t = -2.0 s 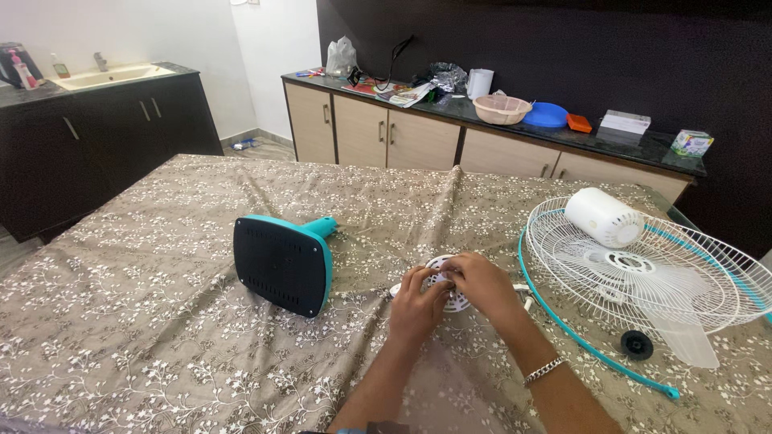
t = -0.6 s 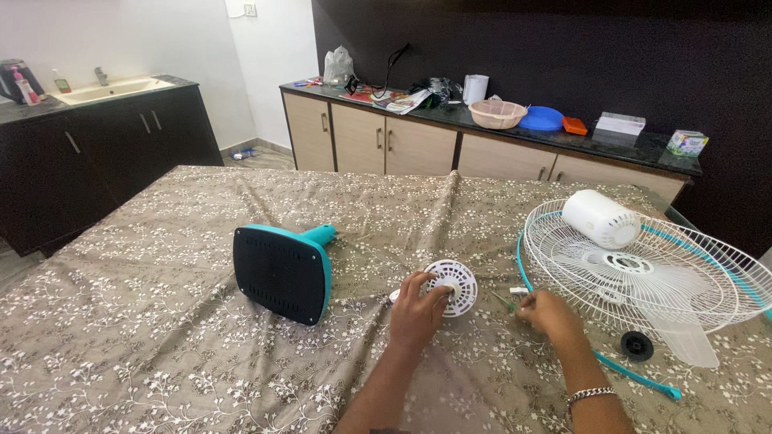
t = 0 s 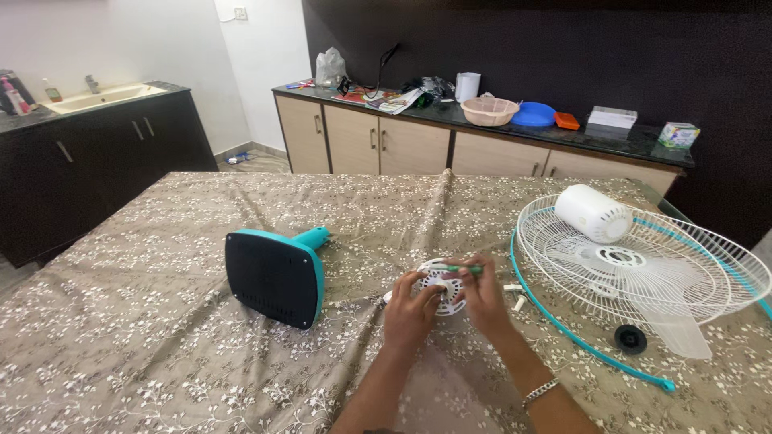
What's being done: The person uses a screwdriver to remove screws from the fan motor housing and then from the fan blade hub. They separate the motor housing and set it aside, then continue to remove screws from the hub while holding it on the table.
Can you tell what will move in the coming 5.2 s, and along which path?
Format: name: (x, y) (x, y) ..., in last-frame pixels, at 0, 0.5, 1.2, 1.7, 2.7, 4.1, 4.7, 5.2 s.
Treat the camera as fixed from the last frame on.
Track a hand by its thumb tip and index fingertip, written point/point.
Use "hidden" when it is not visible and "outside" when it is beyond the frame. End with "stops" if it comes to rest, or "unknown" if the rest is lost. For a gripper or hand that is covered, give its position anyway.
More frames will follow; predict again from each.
green-handled screwdriver: (461, 269) (463, 281) (458, 295) (451, 292) hidden hidden hidden hidden
right hand: (465, 269)/(463, 266) (458, 286)/(462, 275) (452, 297)/(455, 283) (447, 293)/(448, 278) (429, 301)/(421, 289) (442, 299)/(433, 284) (433, 304)/(428, 291) (431, 307)/(429, 291)

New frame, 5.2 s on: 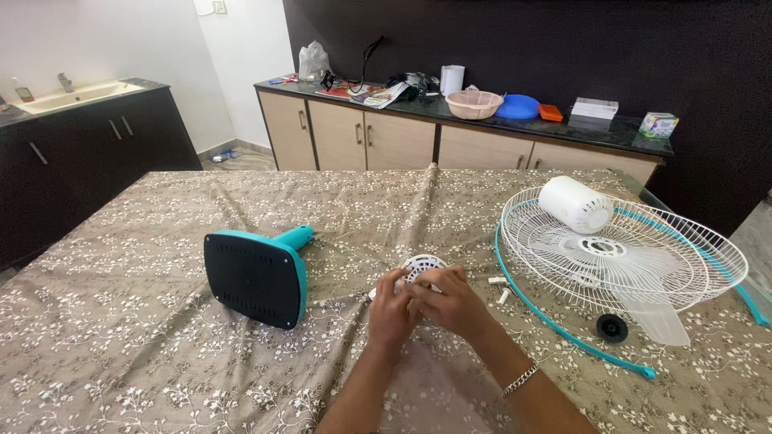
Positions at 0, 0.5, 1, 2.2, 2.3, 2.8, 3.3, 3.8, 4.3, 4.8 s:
green-handled screwdriver: hidden hidden hidden hidden hidden hidden (454, 263) (450, 269) (443, 278) (445, 276)
right hand: (413, 303)/(410, 287) (409, 301)/(404, 285) (416, 294)/(406, 280) (417, 283)/(411, 264) (417, 280)/(410, 264) (422, 291)/(414, 276) (448, 269)/(459, 245) (445, 275)/(445, 264) (438, 283)/(440, 273) (439, 280)/(442, 272)

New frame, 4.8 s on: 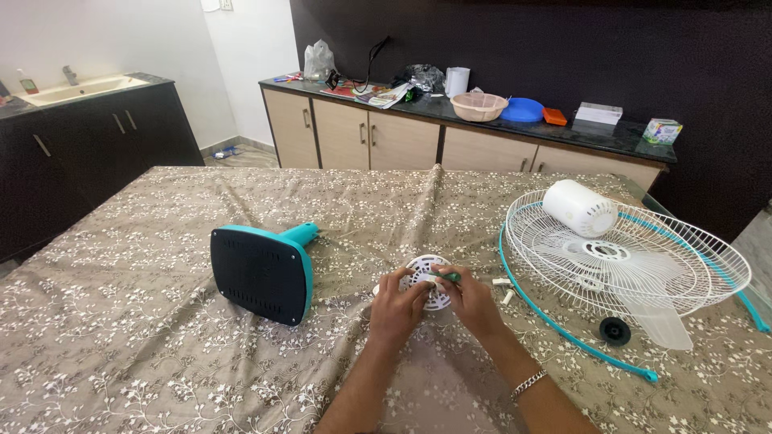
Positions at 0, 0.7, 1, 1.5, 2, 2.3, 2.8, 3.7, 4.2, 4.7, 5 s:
green-handled screwdriver: (449, 276) (449, 273) (440, 280) (447, 274) (454, 268) (458, 264) (462, 295) stops
left hand: (427, 295)/(427, 285) (427, 293)/(429, 285) (428, 293)/(426, 285) (423, 290)/(419, 285) (417, 287)/(417, 289) (425, 290)/(425, 284) (423, 290)/(411, 279) (427, 310)/(403, 263) (418, 304)/(398, 262) stops
right hand: (443, 279)/(446, 272) (443, 276)/(444, 267) (434, 285)/(436, 270) (415, 300)/(407, 289) (420, 295)/(417, 285) (447, 271)/(450, 257) (445, 293)/(444, 284) (447, 288)/(444, 287) (448, 291)/(446, 286) stops

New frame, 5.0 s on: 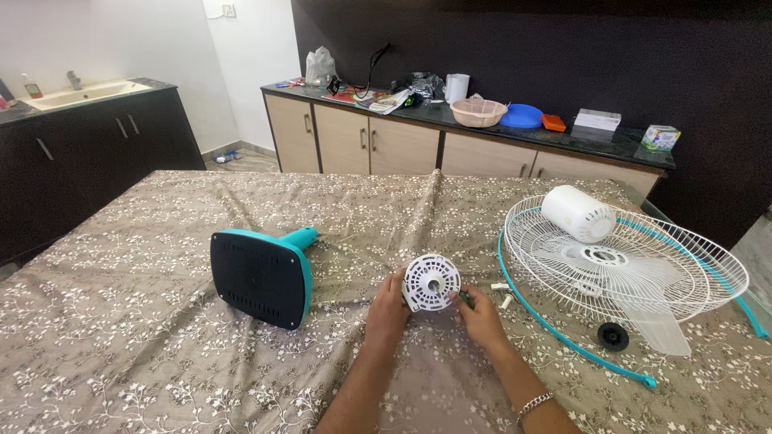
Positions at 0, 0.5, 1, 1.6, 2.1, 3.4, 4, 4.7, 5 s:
green-handled screwdriver: (466, 298) (485, 294) (468, 300) stops
right hand: (450, 296)/(448, 297) (478, 300)/(472, 292) (457, 302)/(458, 288) (529, 315)/(530, 313) (530, 327)/(533, 321) (524, 306)/(528, 311) (471, 288)/(464, 283) (442, 297)/(439, 297) (441, 291)/(441, 290)

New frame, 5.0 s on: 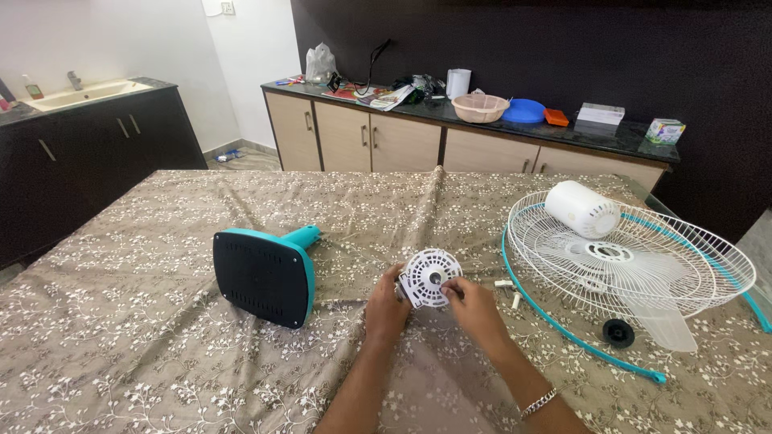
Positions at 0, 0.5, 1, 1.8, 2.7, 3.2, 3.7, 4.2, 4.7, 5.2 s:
green-handled screwdriver: (471, 298) (471, 298) (471, 298) (471, 298) (471, 298) (471, 299) (472, 300) (473, 301) (484, 276) (464, 299)
left hand: (414, 298)/(398, 265) (413, 300)/(398, 265) (413, 301)/(398, 264) (412, 301)/(394, 266) (414, 298)/(393, 264) (408, 296)/(410, 266) (437, 312)/(411, 265) stops
right hand: (444, 290)/(444, 289) (442, 293)/(446, 293) (443, 294)/(446, 291) (441, 297)/(446, 287) (475, 291)/(478, 281) (448, 307)/(467, 265) (451, 306)/(453, 277) (463, 309)/(474, 298) (478, 288)/(479, 282) (456, 304)/(462, 294)

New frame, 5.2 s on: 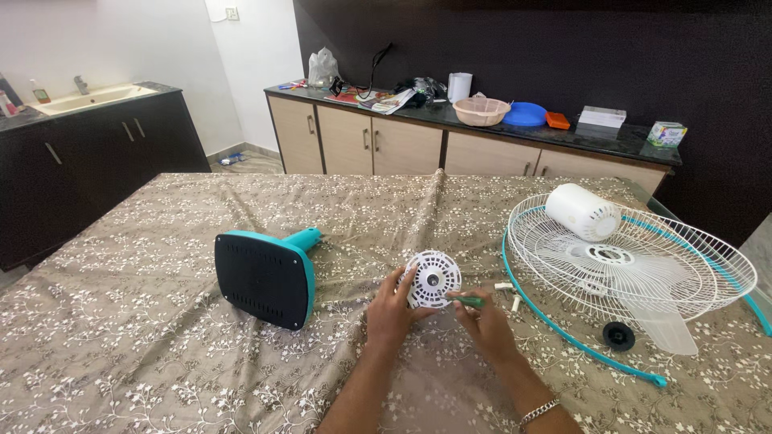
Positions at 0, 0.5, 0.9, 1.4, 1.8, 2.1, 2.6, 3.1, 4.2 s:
right hand: (458, 306)/(464, 296) (456, 306)/(465, 292) (444, 308)/(453, 295) (446, 312)/(444, 296) (449, 310)/(445, 295) (439, 312)/(437, 301) (442, 304)/(441, 287) (441, 308)/(436, 295) (444, 308)/(443, 298)

